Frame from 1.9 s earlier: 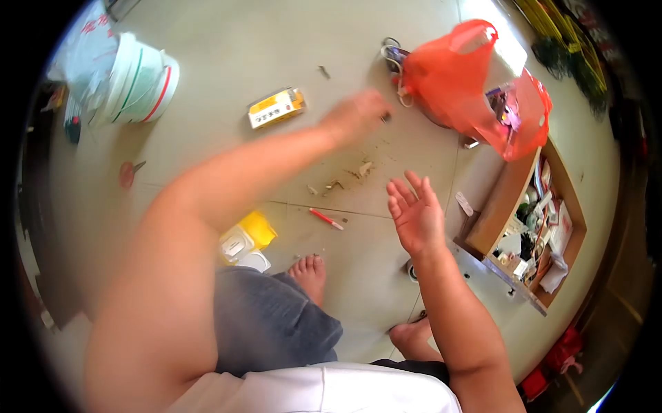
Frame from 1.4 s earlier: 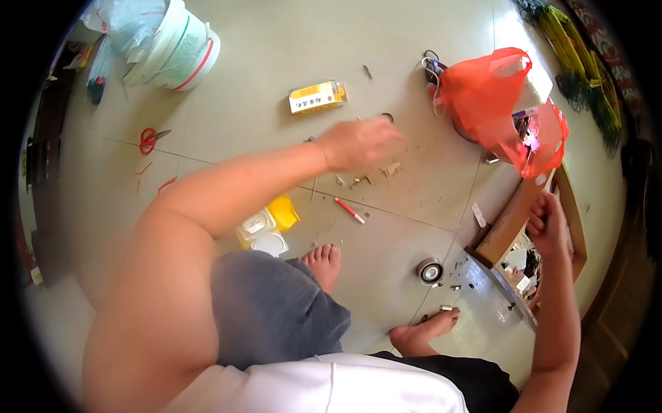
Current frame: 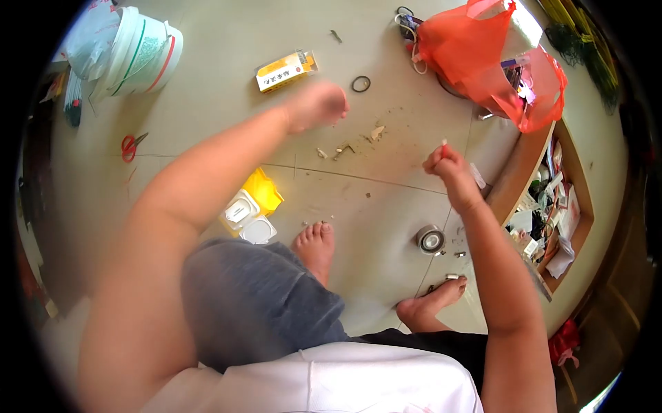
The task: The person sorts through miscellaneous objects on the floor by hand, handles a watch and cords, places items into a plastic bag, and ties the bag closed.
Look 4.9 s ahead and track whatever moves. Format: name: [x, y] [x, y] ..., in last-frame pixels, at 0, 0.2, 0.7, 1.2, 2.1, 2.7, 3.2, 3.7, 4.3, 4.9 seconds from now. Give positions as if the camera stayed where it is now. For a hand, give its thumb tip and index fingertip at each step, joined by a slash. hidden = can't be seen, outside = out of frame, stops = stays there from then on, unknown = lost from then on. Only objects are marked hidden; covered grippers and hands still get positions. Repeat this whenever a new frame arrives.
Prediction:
red pen with white tip: [445, 151] [491, 130] [532, 88] hidden hidden hidden hidden hidden hidden hidden
black rubber ring: [361, 84] [361, 84] [361, 84] [361, 84] [407, 127] hidden hidden hidden hidden hidden
small metal washer: [332, 102] [344, 93] hidden hidden [401, 139] hidden hidden hidden hidden hidden
pale pink paper strip: [477, 176] [477, 176] [477, 176] [477, 176] [477, 176] [477, 176] [469, 174] [463, 173] [434, 157] [386, 111]
left hand: [337, 100]/[347, 103] [341, 84]/[359, 88] [394, 86]/[403, 86] [318, 76]/[331, 74] [395, 135]/[395, 129] [411, 143]/[435, 130] [340, 135]/[349, 117] [309, 118]/[311, 108] [325, 158]/[322, 158] [320, 134]/[315, 127]
right hand: [436, 160]/[436, 159] [483, 129]/[475, 140] [560, 90]/[523, 67] [446, 137]/[439, 131] [427, 127]/[411, 127] [532, 192]/[529, 197] [465, 184]/[470, 173] [456, 184]/[469, 169] [439, 165]/[440, 155] [402, 115]/[399, 107]

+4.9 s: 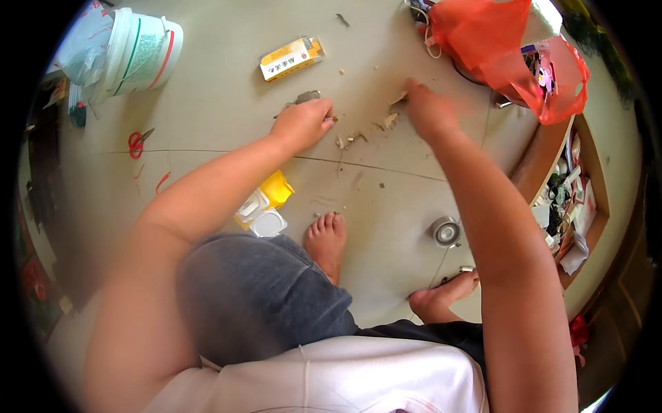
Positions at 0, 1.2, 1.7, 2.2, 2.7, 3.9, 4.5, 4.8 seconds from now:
beige paper scraps: [390, 121] [456, 119] [527, 88] hidden hidden hidden hidden hidden
left hand: [329, 123]/[325, 115] [377, 108]/[386, 96] [364, 132]/[374, 124] [346, 138]/[353, 116] [351, 137]/[354, 127] [353, 157]/[359, 159] [356, 151]/[362, 133] [354, 180]/[364, 167]
right hand: [416, 102]/[413, 93] [471, 109]/[457, 97] [543, 91]/[533, 65] [517, 93]/[501, 80] [386, 134]/[383, 124] [374, 166]/[375, 165] [455, 116]/[451, 118] [563, 57]/[554, 55]

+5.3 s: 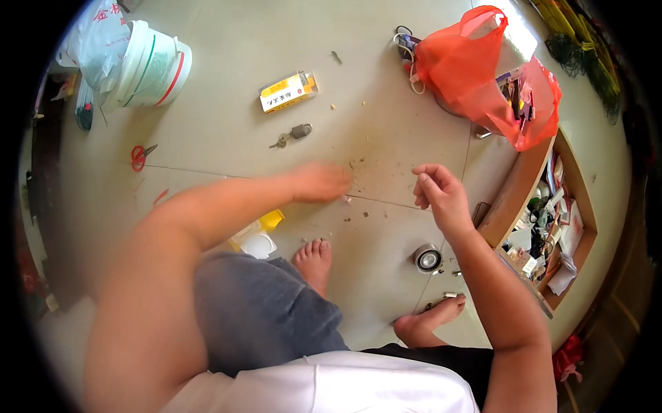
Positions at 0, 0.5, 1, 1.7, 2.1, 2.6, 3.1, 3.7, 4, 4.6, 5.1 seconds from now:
purple smartwatch with pink strap: [408, 45] [408, 45] [408, 45] [408, 45] [398, 61] [356, 120] [382, 145] [379, 147] [381, 146] [370, 162] [383, 157]
white charging cable: [413, 77] [413, 77] [413, 77] [413, 77] [405, 87] [383, 104] [391, 115] [390, 109] [392, 108] [393, 114] [387, 105]
small dark metal piece: [336, 57] [367, 83] [400, 115] hidden hidden hidden hidden hidden hidden hidden hidden
left hand: [333, 191]/[338, 187] [341, 71]/[345, 64] [393, 125]/[397, 118] [381, 59]/[397, 41] [376, 60]/[389, 54] [354, 128]/[355, 128] [372, 149]/[384, 151] [375, 135]/[374, 140] [380, 134]/[379, 139] [378, 137]/[369, 146] [376, 123]/[376, 131]
right hand: [422, 174]/[416, 173] [404, 186]/[398, 185] [405, 174]/[402, 170] [417, 187]/[413, 184] [419, 193]/[415, 189] [394, 142]/[393, 131] [396, 152]/[399, 136] [394, 161]/[397, 150] [399, 162]/[400, 150] [381, 173]/[378, 164] [390, 171]/[385, 165]

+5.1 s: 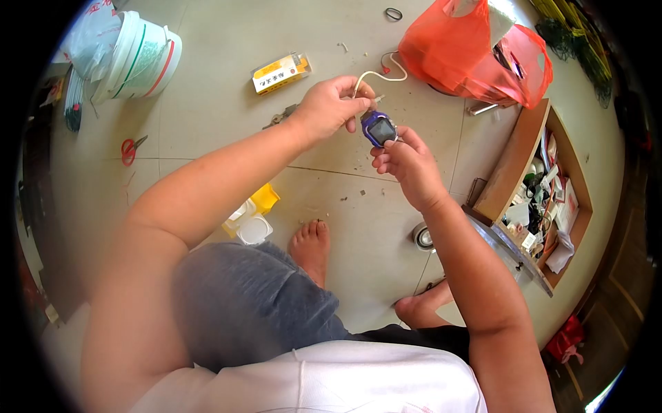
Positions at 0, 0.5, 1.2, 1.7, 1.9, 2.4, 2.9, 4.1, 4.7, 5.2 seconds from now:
purple smartwatch with pink strap: [380, 129] [395, 136] [397, 149] [383, 130] [384, 131] [380, 134] [368, 152] [374, 151] [373, 149] [370, 156]
white charging cable: [383, 77] [387, 89] [394, 100] [386, 99] [386, 100] [384, 102] [391, 113] [395, 122] [391, 124] [389, 131]
left hand: [373, 94]/[372, 102] [384, 121]/[391, 123] [385, 142]/[393, 137] [367, 117]/[371, 116] [366, 117]/[370, 119] [365, 117]/[369, 119] [377, 137]/[375, 137] [372, 135]/[372, 132] [380, 131]/[377, 130] [368, 141]/[366, 135]
right hand: [388, 142]/[383, 137] [403, 147]/[386, 140] [407, 155]/[388, 141] [403, 138]/[401, 150] [404, 136]/[402, 149] [401, 138]/[395, 148] [387, 150]/[380, 161] [390, 151]/[384, 158] [394, 152]/[385, 156] [388, 158]/[380, 163]

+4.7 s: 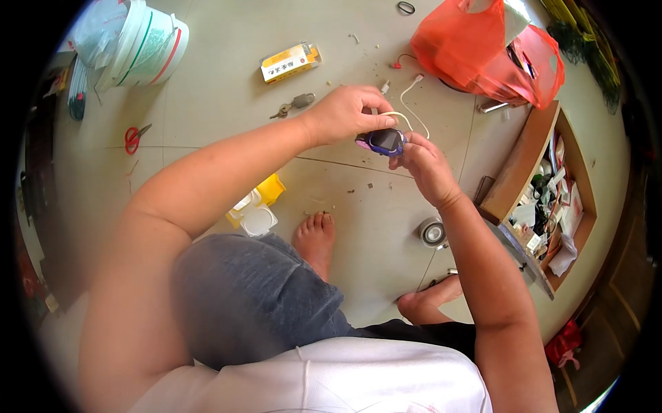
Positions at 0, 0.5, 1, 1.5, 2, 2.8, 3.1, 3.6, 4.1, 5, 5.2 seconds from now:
purple smartwatch with pink strap: [385, 141] [380, 148] [383, 132] [382, 127] [405, 103] [393, 111] [398, 113] [403, 116] [402, 122] stops
white charging cable: [403, 117] [401, 124] [400, 113] [390, 103] [375, 83] [404, 86] [418, 77] [373, 113] [412, 86] [400, 98] [372, 158]
left hand: [392, 123]/[389, 122] [380, 133]/[377, 127] [390, 127]/[380, 126] [373, 110]/[369, 115] [357, 95]/[358, 81] [395, 126]/[405, 82] [394, 132]/[416, 85] [387, 126]/[416, 88] [381, 129]/[416, 94] [383, 136]/[407, 90] [386, 138]/[405, 90]
right hand: [406, 146]/[395, 149] [399, 151]/[391, 156] [389, 139]/[386, 147] [398, 130]/[389, 139] [425, 118]/[419, 122] [415, 122]/[407, 132] [420, 125]/[408, 129] [423, 129]/[415, 133] [420, 132]/[413, 133] [397, 140]/[407, 125] [398, 141]/[406, 127]

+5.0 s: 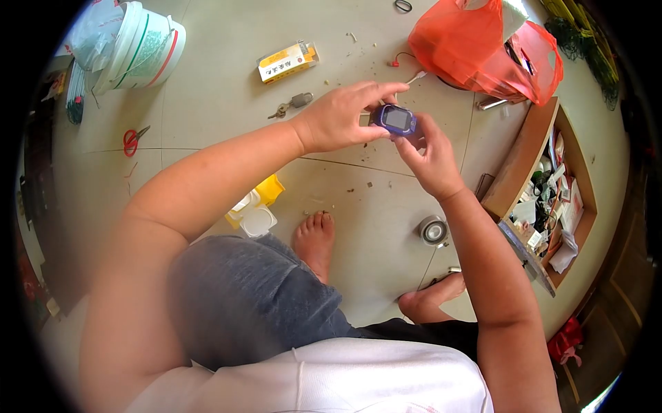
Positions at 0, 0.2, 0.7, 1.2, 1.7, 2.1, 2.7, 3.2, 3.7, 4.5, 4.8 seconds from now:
purple smartwatch with pink strap: [396, 120] [395, 120] [397, 120] [396, 123] [393, 129] [386, 140] [385, 136] [392, 139] [387, 150] [551, 132] [570, 160]
white charging cable: [398, 96] [371, 157] stops
left hand: [382, 134]/[406, 88] [385, 136]/[404, 88] [386, 134]/[408, 89] [379, 132]/[414, 96] [387, 132]/[399, 113] [374, 126]/[378, 121] [361, 96]/[359, 97] [380, 125]/[389, 118] [374, 136]/[381, 131] [358, 124]/[357, 120] [365, 122]/[361, 122]
right hand: [396, 139]/[406, 124] [397, 139]/[405, 125] [395, 137]/[407, 129] [393, 141]/[405, 123] [392, 148]/[404, 125] [384, 155]/[393, 133] [390, 155]/[400, 141] [395, 154]/[405, 142] [387, 165]/[398, 150] [540, 148]/[548, 132] [527, 175]/[529, 159]

